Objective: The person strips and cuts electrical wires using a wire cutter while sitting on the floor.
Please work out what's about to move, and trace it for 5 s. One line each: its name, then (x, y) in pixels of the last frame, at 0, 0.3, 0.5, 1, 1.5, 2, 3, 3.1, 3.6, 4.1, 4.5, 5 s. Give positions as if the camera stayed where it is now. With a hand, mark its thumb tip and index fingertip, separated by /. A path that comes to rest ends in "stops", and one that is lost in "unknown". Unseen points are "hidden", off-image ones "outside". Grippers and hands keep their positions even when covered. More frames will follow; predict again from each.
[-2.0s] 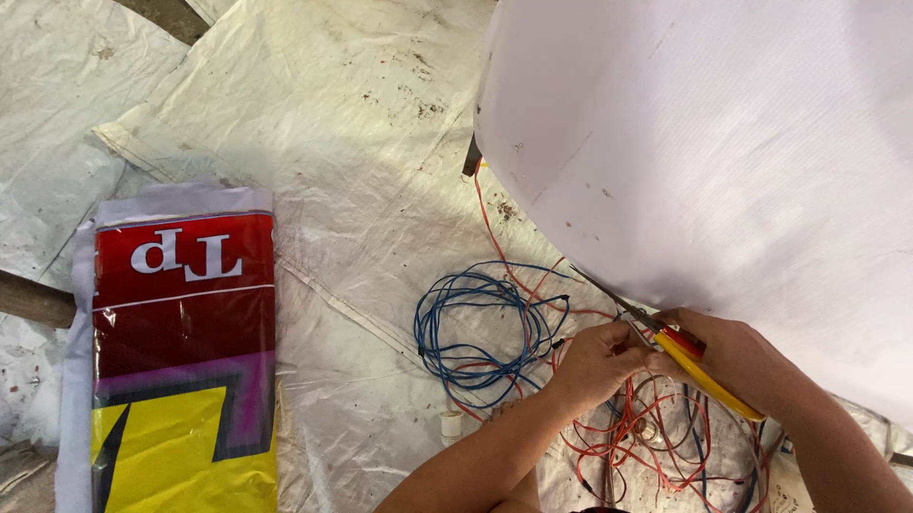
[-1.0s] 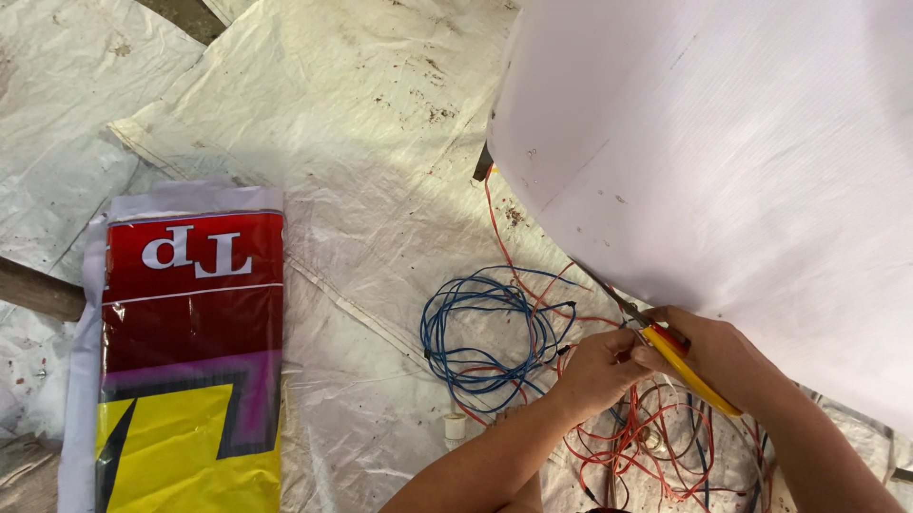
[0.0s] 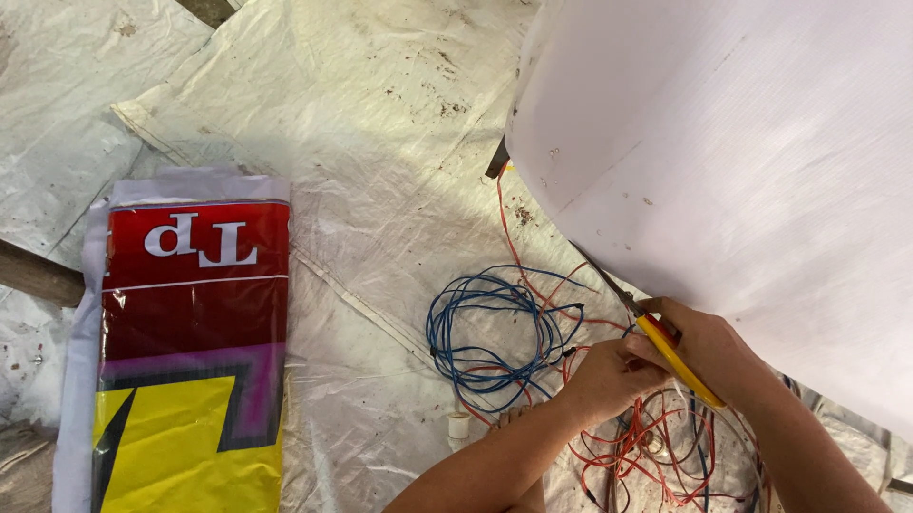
scissors with yellow and red handles: (645, 321) (639, 313) (638, 312) (624, 301) (611, 298) (609, 279) outside outside outside stops
thin white wire: hidden hidden hidden (667, 371) (661, 372) hidden hidden hidden outside outside outside outside
left hand: (662, 379)/(658, 376) (666, 382)/(666, 377) (664, 385)/(667, 378) (670, 393)/(674, 383) (664, 394)/(664, 391) (674, 431)/(657, 435) (673, 455)/(661, 451) outside/(746, 511) outside outside outside outside
right hand: (631, 334)/(643, 315) (625, 331)/(639, 308) (625, 331)/(640, 310) (610, 321)/(637, 297) (597, 321)/(624, 293) (593, 297)/(627, 286) outside outside outside outside outside outside

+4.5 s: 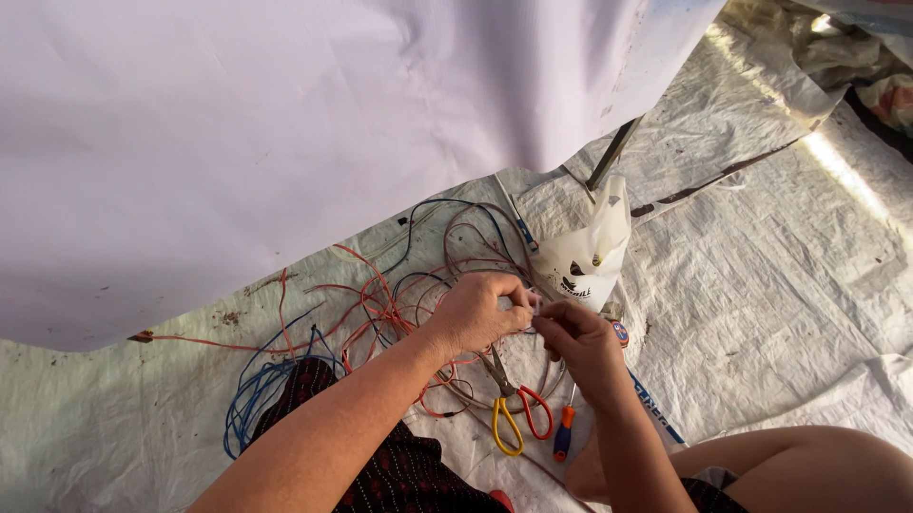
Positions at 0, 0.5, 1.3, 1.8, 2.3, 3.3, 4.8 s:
thin white wire: (534, 308) (531, 320) (525, 341) (521, 344) (509, 327) (520, 343) (496, 315)
left hand: (527, 318)/(523, 317) (584, 324)/(580, 315) (526, 334)/(514, 361) (509, 347)/(509, 347) (492, 330)/(492, 335) (516, 350)/(515, 342) (484, 320)/(482, 324)
right hand: (536, 323)/(540, 316) (558, 327)/(554, 329) (537, 363)/(522, 344) (530, 334)/(535, 352) (523, 334)/(522, 323) (524, 344)/(522, 337) (527, 415)/(527, 375)

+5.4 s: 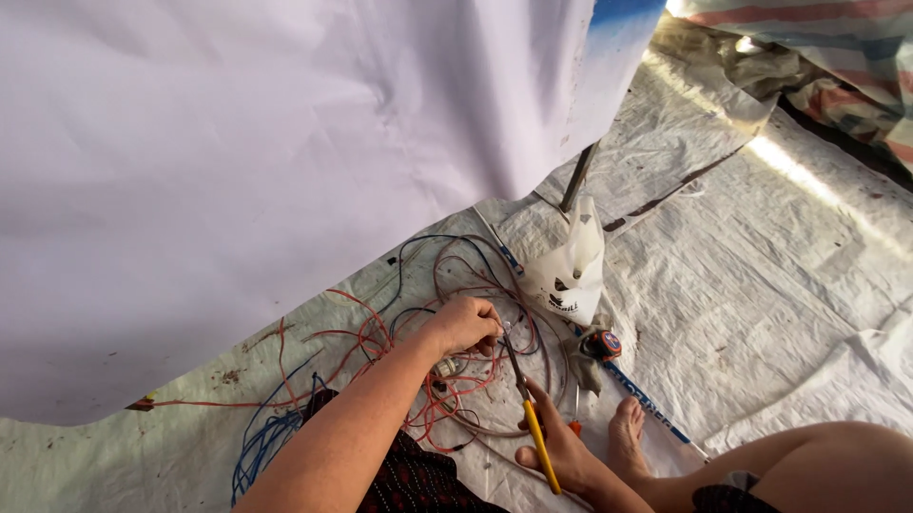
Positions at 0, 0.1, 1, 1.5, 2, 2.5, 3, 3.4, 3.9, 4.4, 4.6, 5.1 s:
scissors with yellow and red handles: (528, 406) (532, 394) (539, 382) (550, 380) (540, 380) (521, 386) (498, 394) (476, 405) (464, 412) (446, 419) (459, 410) (489, 422)
thin white wire: (502, 329) (513, 329) (522, 324) (525, 324) (523, 323) (502, 325) (486, 336) (474, 327) (463, 325) hidden hidden hidden
left hand: (497, 332)/(497, 335) (508, 336)/(509, 337) (514, 331)/(517, 334) (514, 331)/(517, 334) (513, 331)/(516, 333) (498, 334)/(501, 339) (488, 347)/(486, 357) (468, 335)/(473, 334) (470, 347)/(459, 325) (457, 349)/(449, 310) (466, 338)/(454, 298) (441, 339)/(432, 300)
right hand: (514, 456)/(527, 382) (515, 438)/(531, 373) (517, 415)/(544, 366) (531, 407)/(553, 369) (515, 412)/(549, 358) (518, 408)/(538, 366) (505, 415)/(526, 369) (492, 421)/(515, 365) (493, 421)/(514, 373) (487, 430)/(508, 362) (503, 406)/(521, 363) (507, 436)/(529, 409)

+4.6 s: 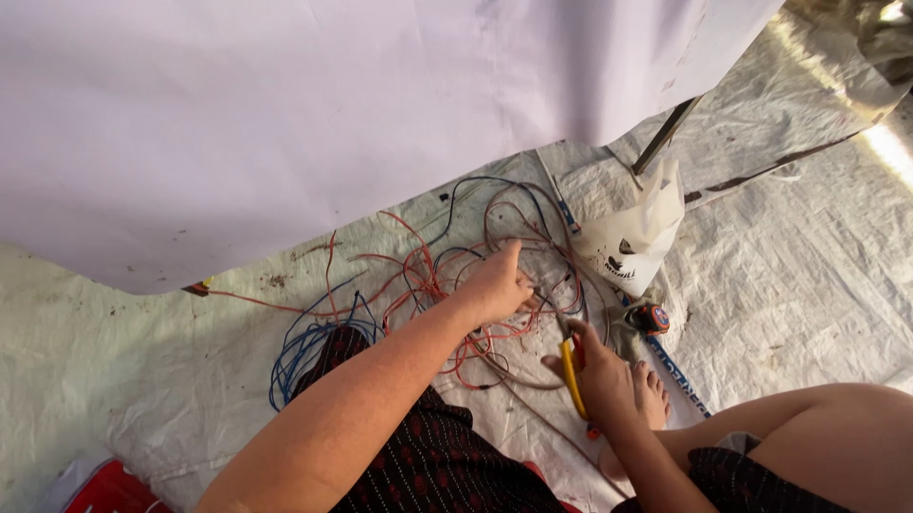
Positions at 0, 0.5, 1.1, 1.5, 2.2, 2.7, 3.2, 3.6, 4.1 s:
scissors with yellow and red handles: (569, 346) (547, 370) (519, 357) stops
tangled red wire: (429, 282) (429, 282) (429, 282) (429, 282) (407, 335) (416, 315) (411, 311) (413, 313) (413, 295)
grey cable: (599, 306) (599, 306) (599, 306) (599, 306) (599, 306) (582, 312) (552, 294) (513, 284) (499, 283)
left hand: (525, 288)/(518, 247) (508, 282)/(502, 242) (425, 311)/(420, 281) (416, 309)/(407, 284) (412, 317)/(401, 291) (402, 313)/(396, 292) (403, 317)/(397, 293) (405, 315)/(401, 293) (410, 316)/(407, 284)
right hand: (546, 363)/(571, 325) (535, 393)/(560, 373) (531, 378)/(539, 366) (489, 359)/(479, 329) (424, 390)/(411, 378) (572, 348)/(593, 342) (555, 317)/(561, 306) (504, 290)/(507, 276) (508, 282)/(508, 275)

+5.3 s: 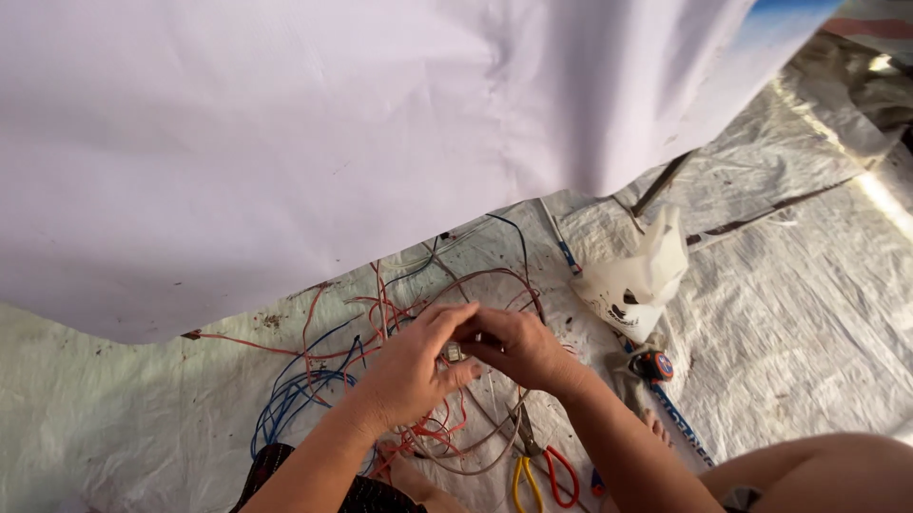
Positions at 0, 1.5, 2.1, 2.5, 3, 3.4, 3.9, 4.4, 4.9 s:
scissors with yellow and red handles: (534, 453) (534, 453) (515, 448) (539, 442) (589, 382) (507, 415) (504, 422) (553, 375) (498, 412)
tangled red wire: (432, 392) (489, 381) (386, 362) (358, 377) (346, 394) (347, 402) (345, 399) stops
left hand: (476, 369)/(470, 303) (439, 439)/(452, 416) (442, 409)/(452, 391) (437, 402)/(445, 403) (430, 399)/(434, 396) (445, 405)/(450, 413) (457, 413)/(462, 421) (441, 403)/(443, 402) (447, 411)/(451, 411)
right hand: (472, 353)/(462, 333) (518, 406)/(498, 384) (518, 480)/(529, 417) (549, 462)/(546, 437) (600, 393)/(599, 376) (490, 420)/(498, 360) (483, 419)/(495, 361) (535, 389)/(537, 337) (477, 416)/(490, 359)

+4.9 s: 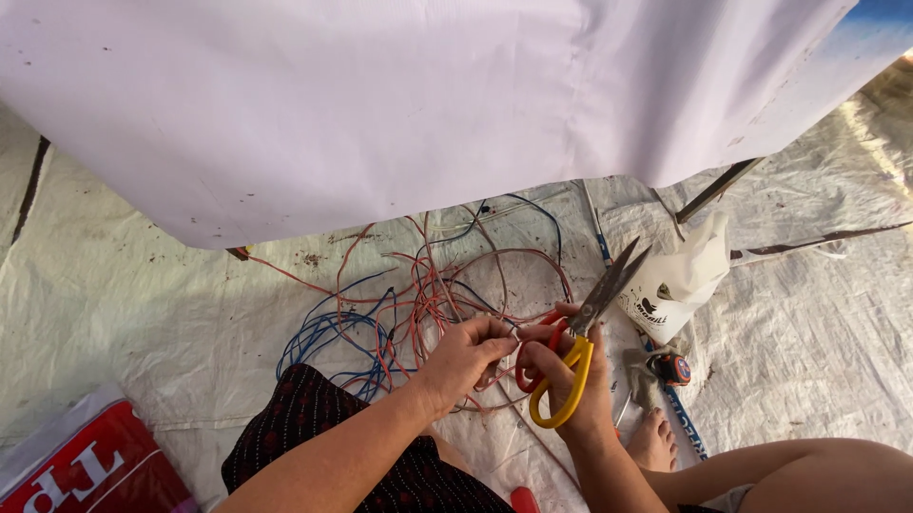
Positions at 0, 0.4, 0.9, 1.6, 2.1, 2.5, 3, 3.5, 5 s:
scissors with yellow and red handles: (578, 335) (599, 325) (529, 372) (542, 363) (538, 366) (545, 360) (536, 372) (541, 369) (556, 363)
left hand: (508, 344)/(511, 345) (508, 348)/(516, 349) (491, 327)/(493, 328) (499, 335)/(501, 336) (498, 337)/(501, 336) (497, 332)/(501, 334) (497, 324)/(500, 331) (494, 326)/(496, 335) (514, 359)/(515, 360)
right hand: (538, 352)/(559, 308) (558, 337)/(583, 300) (509, 408)/(507, 338) (514, 374)/(520, 349) (512, 393)/(516, 338) (519, 378)/(521, 347) (520, 406)/(518, 363) (531, 401)/(515, 345) (525, 372)/(542, 320)

